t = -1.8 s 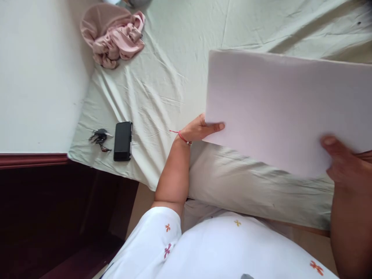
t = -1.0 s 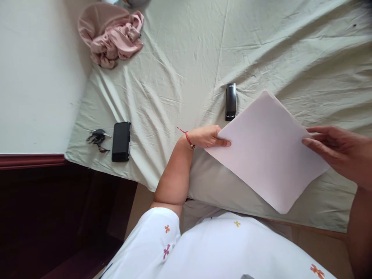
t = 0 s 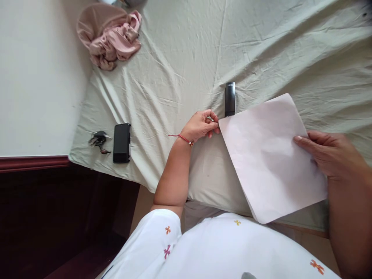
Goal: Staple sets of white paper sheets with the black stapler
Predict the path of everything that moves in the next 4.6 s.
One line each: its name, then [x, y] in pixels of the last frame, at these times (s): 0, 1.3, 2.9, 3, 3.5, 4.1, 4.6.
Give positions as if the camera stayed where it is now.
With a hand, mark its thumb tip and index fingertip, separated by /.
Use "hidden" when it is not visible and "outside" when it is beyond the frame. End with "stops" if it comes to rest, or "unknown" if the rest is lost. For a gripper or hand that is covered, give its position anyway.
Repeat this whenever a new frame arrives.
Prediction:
stack of white paper sheets: [274, 156] [274, 162] [292, 167] [288, 156] [265, 144] [266, 147] [265, 147]
black stapler: [230, 99] [230, 98] [230, 92] stops
left hand: [220, 127]/[216, 123] [229, 109]/[229, 105] [219, 104]/[226, 104] [211, 102]/[226, 108] [235, 125]/[228, 129] [229, 123]/[226, 125] [224, 115]/[227, 117]
right hand: [291, 139]/[290, 140] [293, 149]/[292, 146] [319, 155]/[322, 148] [314, 148]/[317, 143] [289, 136]/[296, 133] [292, 134]/[297, 122] [294, 132]/[297, 122]

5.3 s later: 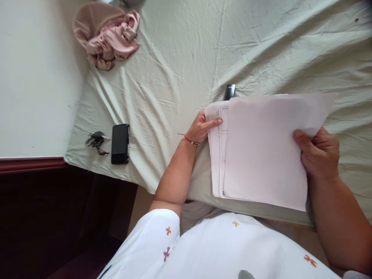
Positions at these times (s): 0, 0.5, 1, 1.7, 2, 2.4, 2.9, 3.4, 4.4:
left hand: [224, 119]/[224, 118] [221, 119]/[221, 117] [221, 120]/[220, 117] [220, 119]/[219, 119] [221, 115]/[222, 116] [222, 115]/[226, 116] [225, 112]/[226, 118] [223, 110]/[227, 115] [227, 118]/[230, 119]
right hand: [294, 132]/[296, 121] [295, 131]/[299, 127] [297, 130]/[302, 123] [301, 134]/[304, 124] [299, 133]/[302, 125] [297, 132]/[302, 127] [283, 137]/[297, 129] [301, 129]/[306, 129] [292, 143]/[313, 113]

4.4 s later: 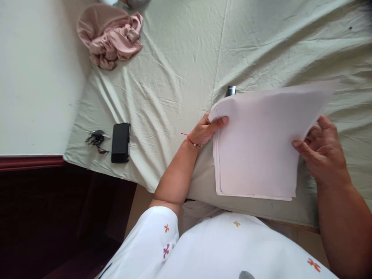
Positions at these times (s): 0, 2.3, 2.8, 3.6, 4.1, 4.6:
stack of white paper sheets: [260, 144] [274, 108] [271, 111] [265, 123] [274, 100] [267, 139]
left hand: [228, 118]/[230, 120] [215, 131]/[210, 123] [218, 136]/[212, 129] [218, 132]/[216, 123] [222, 121]/[223, 119] [228, 142]/[226, 142]

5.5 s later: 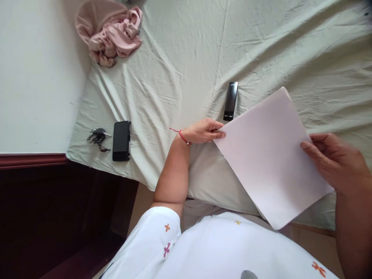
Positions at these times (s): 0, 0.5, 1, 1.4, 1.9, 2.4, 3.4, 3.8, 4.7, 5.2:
stack of white paper sheets: [276, 157] [272, 159] [274, 159] [273, 160] [276, 162] [274, 163] [282, 149] [256, 141] [261, 151] [264, 149]
black stapler: [231, 101] [231, 101] [231, 101] [232, 98] [232, 100] [231, 101] [226, 90] stops
left hand: [230, 139]/[221, 141] [224, 124]/[221, 122] [223, 118]/[217, 114] [226, 106]/[228, 100] [231, 111]/[232, 104] [234, 113]/[232, 106] [195, 90]/[228, 109] [229, 112]/[229, 117] [228, 116]/[225, 121] [224, 111]/[214, 121]
right hand: [299, 145]/[301, 141] [295, 148]/[295, 149] [296, 148]/[297, 151] [298, 151]/[298, 153] [301, 154]/[301, 156] [299, 158]/[298, 159] [313, 152]/[320, 151] [285, 140]/[286, 139] [287, 144]/[293, 144] [290, 140]/[292, 136]

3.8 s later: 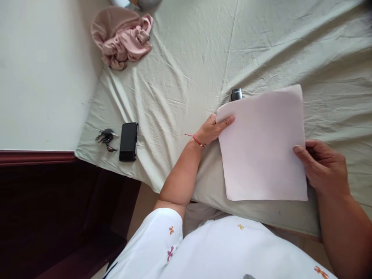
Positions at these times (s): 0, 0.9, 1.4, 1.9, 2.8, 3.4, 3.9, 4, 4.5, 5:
stack of white paper sheets: [263, 146] [268, 157] [270, 155] [271, 155] [272, 152] [271, 152] [272, 156] [271, 154] [269, 159] [269, 157]
left hand: [236, 117]/[235, 122] [235, 122]/[231, 126] [232, 116]/[220, 125] [232, 115]/[224, 117] [226, 109]/[222, 120] [227, 112]/[219, 118] [228, 118]/[223, 120] [228, 118]/[221, 121] [224, 108]/[216, 118] [227, 115]/[219, 117]
right hand: [292, 147]/[292, 145] [294, 150]/[300, 151] [297, 147]/[299, 142] [297, 147]/[299, 140] [301, 146]/[305, 138] [299, 147]/[303, 137] [299, 147]/[301, 138] [299, 147]/[301, 138] [296, 150]/[297, 142] [299, 147]/[300, 140]

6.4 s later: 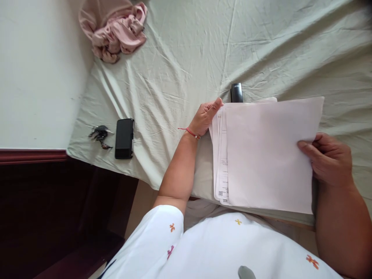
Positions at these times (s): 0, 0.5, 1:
left hand: [222, 97]/[223, 114] [228, 104]/[228, 112] [237, 113]/[229, 115]

